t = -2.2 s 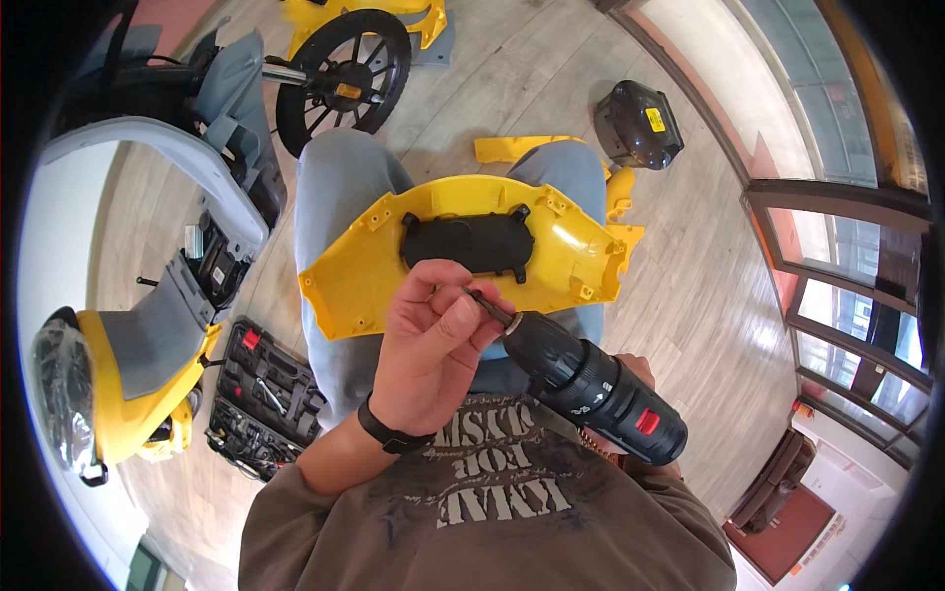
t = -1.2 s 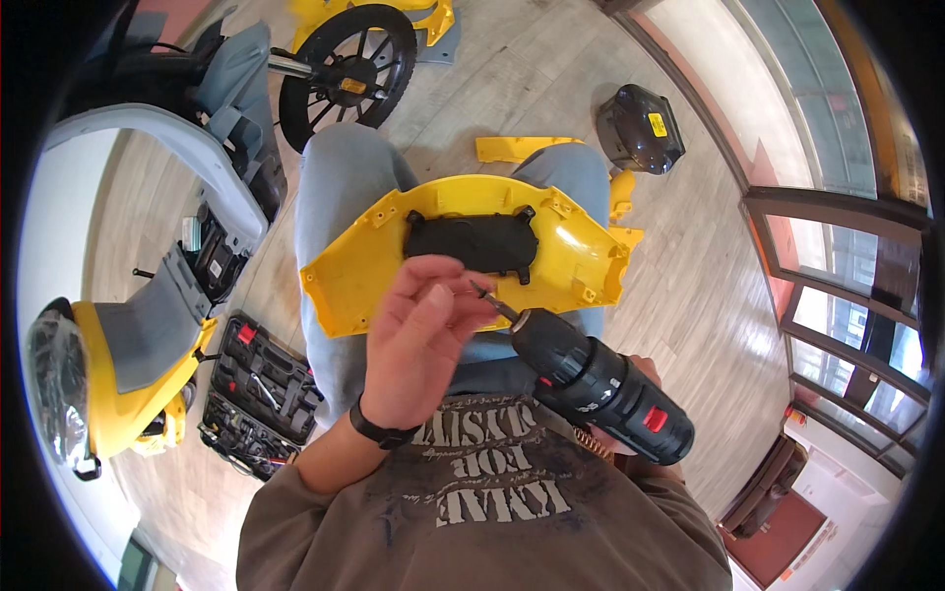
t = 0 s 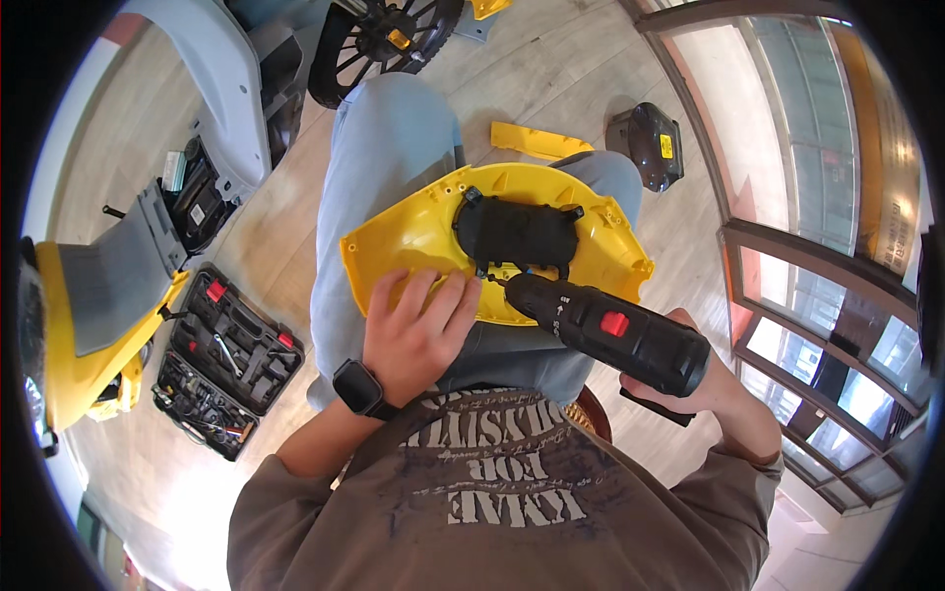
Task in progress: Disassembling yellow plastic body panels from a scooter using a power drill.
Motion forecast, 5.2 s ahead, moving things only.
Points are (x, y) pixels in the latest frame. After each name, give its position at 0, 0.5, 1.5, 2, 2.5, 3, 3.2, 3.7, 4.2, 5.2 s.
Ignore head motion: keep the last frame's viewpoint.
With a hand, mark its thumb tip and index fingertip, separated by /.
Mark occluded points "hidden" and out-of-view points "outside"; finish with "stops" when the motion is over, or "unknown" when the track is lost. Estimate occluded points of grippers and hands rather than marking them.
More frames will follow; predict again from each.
black cordless drill: (608, 331) (603, 326) (594, 332) (597, 328) (596, 325) (593, 322) (590, 321) (586, 321) (580, 337) (583, 357)
right hand: (621, 388)/(622, 355) (610, 399)/(608, 343) (615, 383)/(606, 338) (612, 403)/(605, 328) (612, 398)/(608, 327) (608, 394)/(607, 324) (605, 392)/(605, 320) (601, 393)/(604, 319) (597, 380)/(611, 339) (636, 326)/(633, 307)

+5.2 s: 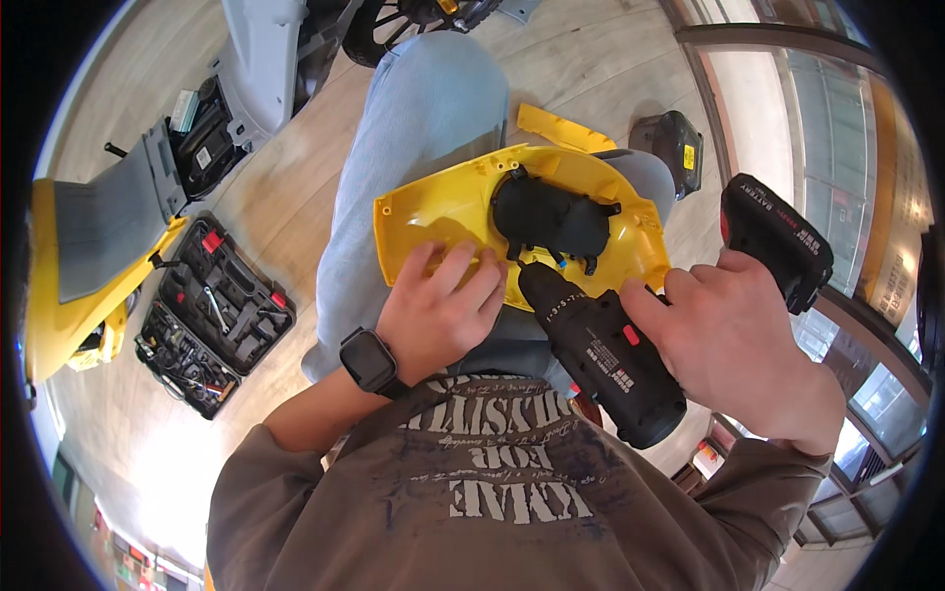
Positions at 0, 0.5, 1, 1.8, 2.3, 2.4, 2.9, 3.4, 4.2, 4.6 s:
black cordless drill: (605, 355) (595, 358) (629, 362) (677, 351) (655, 359) (651, 357) (652, 356) (642, 373) stops
left hand: (484, 294)/(493, 273) (485, 293)/(493, 271) (475, 300)/(493, 273) (510, 282)/(505, 281) (513, 269)/(506, 264) (517, 270)/(506, 264) (521, 270)/(516, 266) (582, 290)/(591, 279) (587, 295)/(594, 283) (587, 303)/(600, 279)
right hand: (661, 331)/(661, 312) (652, 320)/(664, 313) (691, 345)/(676, 308) (646, 398)/(642, 353) (623, 401)/(627, 356) (616, 400)/(620, 357) (622, 403)/(622, 364) (623, 419)/(607, 376) (614, 417)/(601, 372) (614, 415)/(602, 370)

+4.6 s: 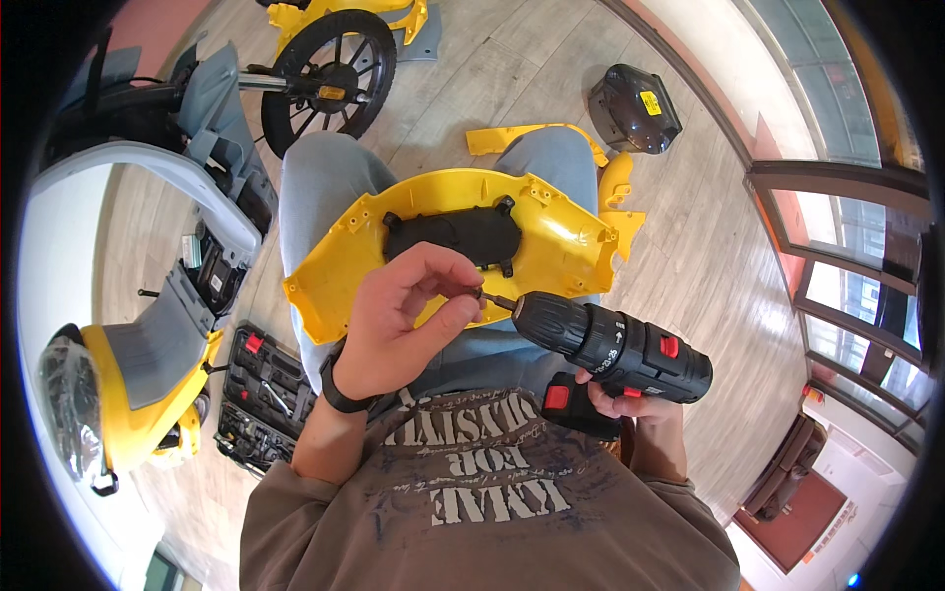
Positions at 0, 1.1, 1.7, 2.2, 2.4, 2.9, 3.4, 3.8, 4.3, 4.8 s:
black cordless drill: (622, 350) (667, 316) (663, 250) (654, 233) (649, 228) (634, 201) (629, 192) (624, 192) (611, 182) (640, 244)
small black screw: (477, 293) (530, 244) (533, 206) (528, 205) (528, 206) (524, 205) hidden hidden hidden hidden
left hand: (467, 306)/(470, 279) (468, 313)/(473, 277) (496, 325)/(485, 286) (499, 328)/(490, 285) (499, 327)/(491, 285) (501, 326)/(492, 288) (511, 323)/(497, 289) (511, 324)/(500, 289) (507, 319)/(497, 286) (497, 324)/(489, 286)
right hand: (602, 409)/(580, 363) (648, 380)/(633, 331) (666, 310)/(640, 274) (663, 295)/(636, 257) (662, 288)/(634, 253) (658, 253)/(647, 235) (655, 244)/(641, 217) (650, 240)/(638, 216) (635, 233)/(632, 218) (688, 257)/(663, 213)

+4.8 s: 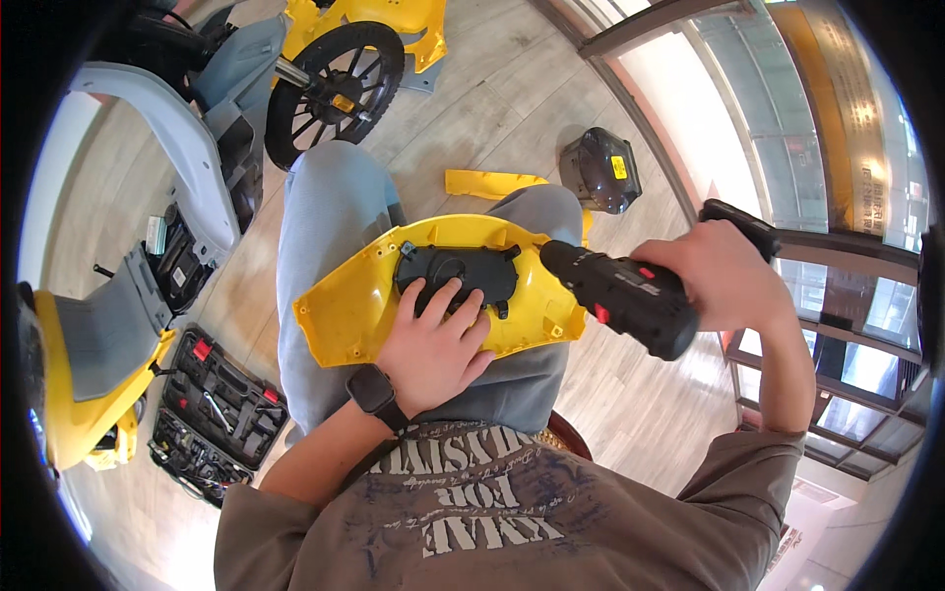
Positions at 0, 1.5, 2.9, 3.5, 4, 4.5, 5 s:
black cordless drill: (626, 295) (628, 367) (603, 390) (592, 413) (598, 413) (583, 412) (587, 411)
small black screw: hidden hidden (446, 333) (492, 363) (484, 358) (478, 356) (476, 361)
left hand: (483, 357)/(479, 321) (454, 332)/(453, 326) (446, 343)/(443, 324) (488, 378)/(490, 348) (482, 377)/(485, 346) (470, 374)/(479, 350) (474, 379)/(470, 355)
right hand: (664, 309)/(648, 272) (607, 415)/(611, 370) (588, 431)/(591, 401) (582, 453)/(580, 421) (586, 455)/(583, 408) (575, 454)/(558, 410) (575, 457)/(569, 405)

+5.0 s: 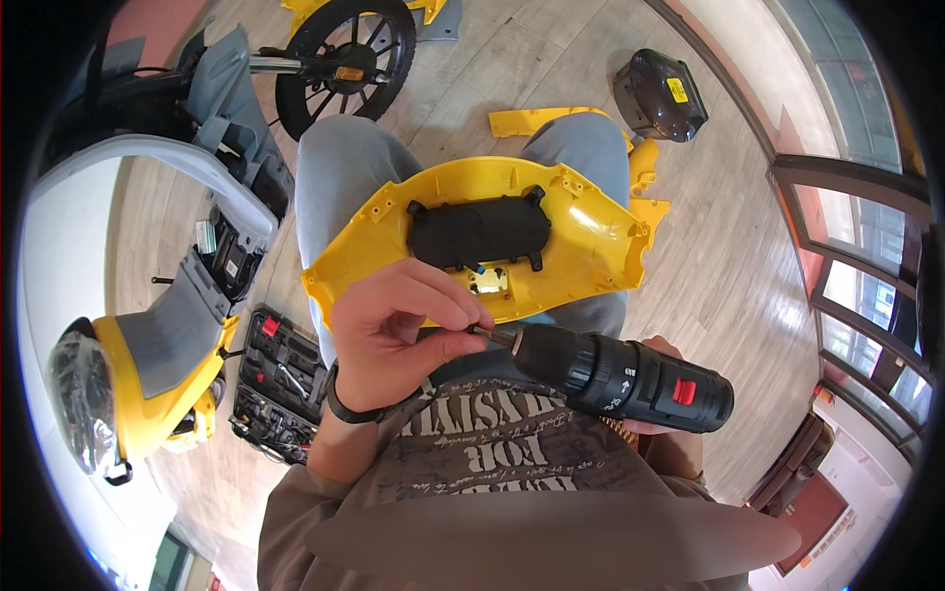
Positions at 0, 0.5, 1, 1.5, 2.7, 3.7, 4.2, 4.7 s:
black cordless drill: (629, 380) (628, 388) (630, 381) (655, 365) (596, 196) (588, 182) (585, 175) (578, 169)
yellow scooter cowl with black insert: (478, 239) (478, 239) (478, 239) (478, 239) (464, 255) stops
small black screw: (475, 329) (476, 332) (477, 327) (505, 297) hidden hidden hidden hidden
left hand: (480, 348)/(462, 325) (474, 345)/(461, 328) (482, 347)/(473, 317) (467, 349)/(440, 281) (451, 303)/(448, 273) (454, 301)/(454, 270) stops
right hand: (612, 433)/(609, 372) (615, 409)/(603, 384) (612, 411)/(602, 375) (636, 421)/(633, 355) (637, 268)/(618, 178) (631, 250)/(614, 155) (624, 246)/(615, 154) (614, 236)/(604, 152)

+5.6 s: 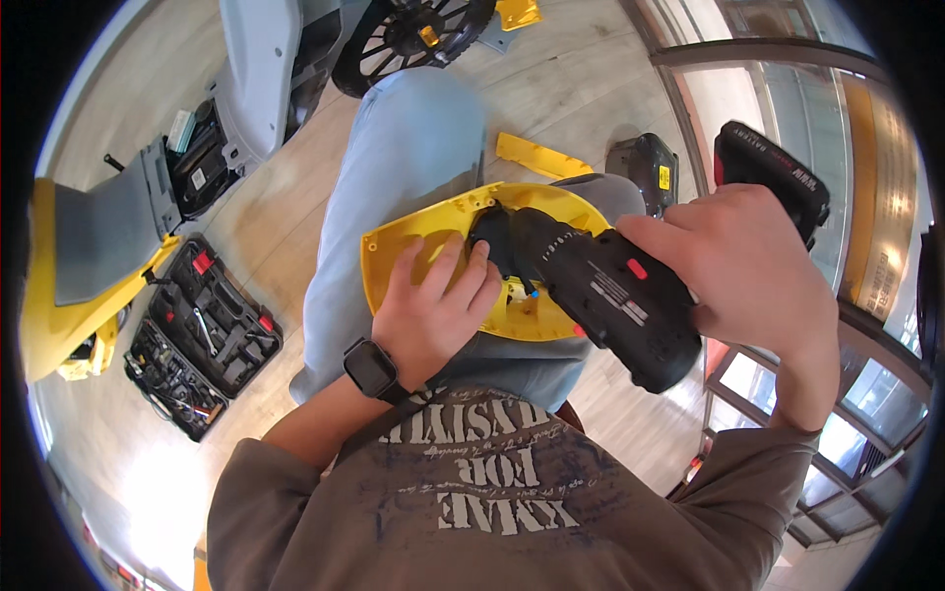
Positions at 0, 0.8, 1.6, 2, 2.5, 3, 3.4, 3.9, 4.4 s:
black cordless drill: (608, 293) (648, 331) (524, 303) (531, 285) (530, 282) (542, 271) (542, 271) (542, 271) hidden
yellow scooter cowl with black insert: (496, 259) (530, 257) (525, 260) (499, 252) (512, 261) (514, 266) (514, 263) (531, 258) (532, 253)
curved black plastic trim strip: hidden hidden (534, 233) (534, 233) (534, 233) (525, 232) (526, 245) (606, 258) (693, 291)
left hand: (471, 299)/(486, 271) (464, 313)/(477, 291) (477, 301)/(491, 289) (457, 279)/(466, 275) (474, 289)/(478, 279) (473, 305)/(479, 285) (469, 298)/(478, 287) (491, 296)/(498, 285) (475, 288)/(491, 282)
right hand: (686, 292)/(654, 243) (628, 344)/(647, 334) (492, 319)/(513, 306) (494, 297)/(514, 286) (488, 294)/(513, 281) (514, 223)/(520, 210) (519, 230)/(518, 223) (616, 258)/(616, 257) (711, 281)/(704, 257)

